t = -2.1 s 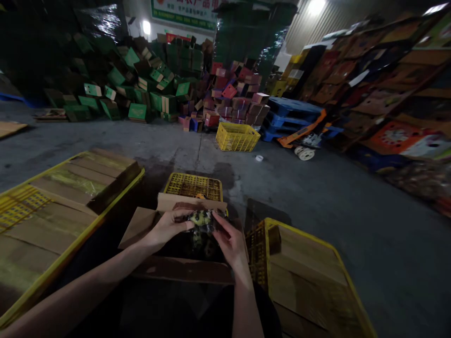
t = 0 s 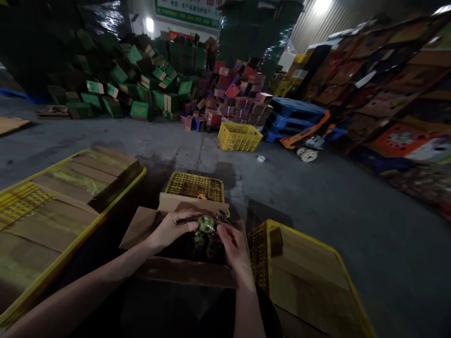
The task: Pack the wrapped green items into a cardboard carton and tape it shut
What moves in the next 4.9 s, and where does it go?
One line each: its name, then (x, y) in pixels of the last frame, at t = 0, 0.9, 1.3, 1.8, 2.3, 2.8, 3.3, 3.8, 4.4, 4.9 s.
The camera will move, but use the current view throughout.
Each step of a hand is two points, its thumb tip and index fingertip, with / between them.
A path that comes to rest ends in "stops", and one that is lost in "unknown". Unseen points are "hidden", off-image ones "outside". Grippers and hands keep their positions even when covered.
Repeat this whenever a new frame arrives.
plastic-wrapped green pod: (206, 225) (206, 228) (207, 227) (206, 227) (203, 223) (203, 225) (202, 232) (198, 231) (204, 229) (207, 225)
left hand: (199, 223)/(203, 215) (196, 216)/(197, 220) (199, 223)/(196, 226) (198, 222)/(198, 225) (192, 215)/(194, 218) (192, 213)/(193, 209) (196, 219)/(197, 215) (194, 215)/(198, 228) (189, 210)/(205, 228) (202, 236)/(203, 227)
right hand: (218, 224)/(212, 221) (218, 224)/(215, 238) (221, 223)/(213, 225) (218, 224)/(213, 220) (216, 225)/(210, 226) (215, 225)/(217, 234) (218, 225)/(212, 231) (208, 233)/(208, 217) (213, 228)/(216, 234) (215, 226)/(214, 227)

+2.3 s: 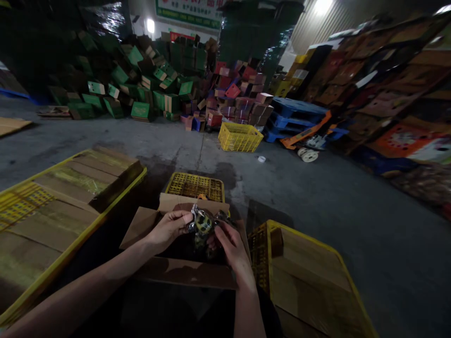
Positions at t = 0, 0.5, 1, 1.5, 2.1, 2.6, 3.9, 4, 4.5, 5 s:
plastic-wrapped green pod: (203, 223) (203, 225) (201, 232) (198, 230) (203, 229) (206, 225) (203, 223) (203, 223) (199, 249) (199, 249)
left hand: (192, 215)/(194, 218) (192, 213)/(193, 209) (196, 219)/(197, 215) (194, 215)/(198, 228) (189, 210)/(205, 228) (202, 236)/(204, 227) (199, 231)/(198, 215) (199, 229)/(198, 215) (175, 218)/(183, 214) (159, 241)/(163, 246)
right hand: (216, 225)/(210, 226) (215, 225)/(217, 234) (218, 225)/(212, 231) (208, 233)/(208, 217) (213, 228)/(216, 234) (215, 226)/(214, 227) (213, 229)/(211, 220) (214, 227)/(210, 221) (215, 228)/(210, 222) (217, 227)/(213, 228)

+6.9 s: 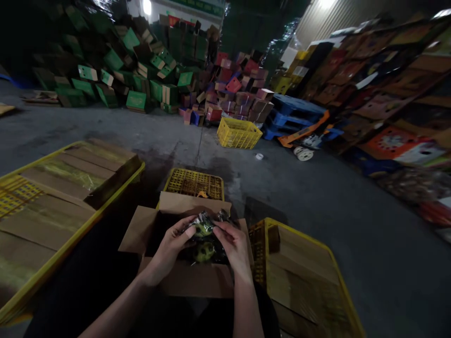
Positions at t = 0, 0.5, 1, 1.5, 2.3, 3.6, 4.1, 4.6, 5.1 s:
plastic-wrapped green pod: (204, 226) (200, 228) (198, 227) (201, 221) (200, 230) (196, 221) (200, 225) (200, 230) (200, 220)
left hand: (195, 228)/(197, 217) (190, 225)/(195, 222) (187, 221)/(193, 225) (190, 225)/(192, 218) (195, 233)/(197, 223) (189, 226)/(179, 205) (193, 233)/(191, 215) (194, 235)/(192, 219) (194, 233)/(188, 208)
right hand: (215, 227)/(211, 223) (216, 224)/(215, 213) (210, 228)/(209, 219) (218, 222)/(217, 214) (211, 227)/(211, 219) (219, 223)/(217, 208) (210, 226)/(211, 218) (211, 228)/(210, 216) (212, 227)/(214, 224)

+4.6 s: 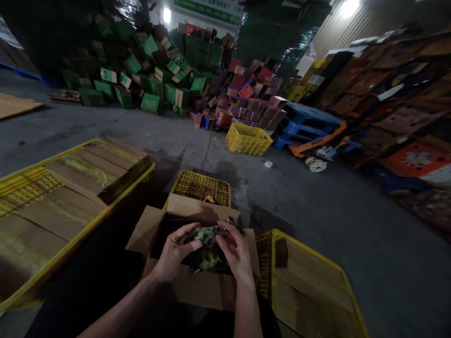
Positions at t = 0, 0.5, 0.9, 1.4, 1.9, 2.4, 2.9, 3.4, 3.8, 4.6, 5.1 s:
plastic-wrapped green pod: (206, 237) (206, 226) (202, 228) (201, 230) (207, 225) (203, 231) (204, 231) (203, 231) (204, 230) (194, 227) (208, 231)
left hand: (200, 241)/(199, 224) (200, 238)/(196, 213) (202, 244)/(198, 215) (196, 237)/(193, 214) (200, 240)/(194, 211) (203, 247)/(190, 216) (203, 247)/(194, 220) (200, 242)/(194, 218) (177, 214)/(172, 195) (182, 220)/(183, 221) (197, 226)/(197, 215)
right hand: (218, 235)/(217, 222) (219, 235)/(221, 232) (216, 237)/(214, 236) (214, 234)/(220, 214) (221, 230)/(223, 219) (217, 229)/(215, 220) (218, 230)/(215, 221) (218, 229)/(215, 221) (219, 229)/(215, 220) (214, 232)/(213, 220) (221, 235)/(214, 235)

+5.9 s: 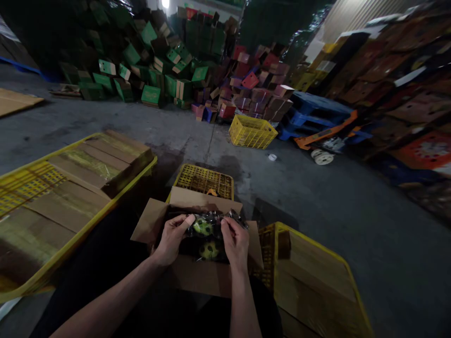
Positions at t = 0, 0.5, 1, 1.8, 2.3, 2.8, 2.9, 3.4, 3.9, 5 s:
left hand: (194, 216)/(196, 223) (191, 215)/(197, 214) (196, 220)/(199, 217) (197, 224)/(198, 215) (194, 220)/(197, 213) (189, 217)/(191, 217) (189, 216)/(192, 219) (191, 218)/(193, 217) (192, 220)/(194, 220) (199, 229)/(197, 212)
right hand: (224, 220)/(219, 220) (217, 226)/(215, 226) (216, 228)/(222, 207) (216, 227)/(214, 217) (219, 224)/(217, 227) (213, 228)/(220, 207) (213, 228)/(214, 211) (214, 227)/(213, 215) (216, 226)/(214, 212) (210, 234)/(212, 211)

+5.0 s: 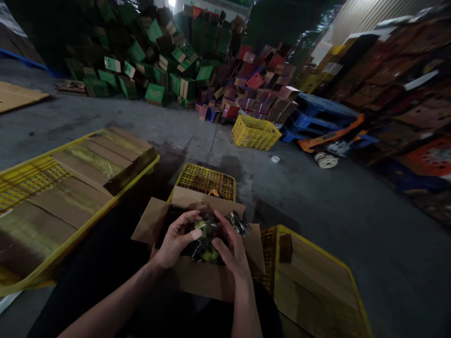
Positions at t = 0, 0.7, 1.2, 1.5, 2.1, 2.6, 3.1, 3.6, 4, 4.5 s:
plastic-wrapped green pod: (206, 229) (210, 222) (208, 222) (207, 222) (207, 218) (208, 225) stops
left hand: (201, 230)/(199, 212) (198, 223)/(203, 219) (203, 231)/(200, 207) (200, 229)/(201, 213) (196, 225)/(196, 208) (196, 218)/(199, 220) (195, 217)/(205, 220) (197, 221)/(199, 222) (198, 220)/(200, 210) (201, 226)/(201, 208)
right hand: (212, 235)/(214, 212) (223, 226)/(231, 206) (221, 226)/(221, 217) (224, 224)/(221, 217) (229, 227)/(223, 214) (225, 225)/(224, 224) (228, 223)/(226, 225) (220, 228)/(224, 210) (221, 227)/(220, 214) (221, 225)/(221, 213)

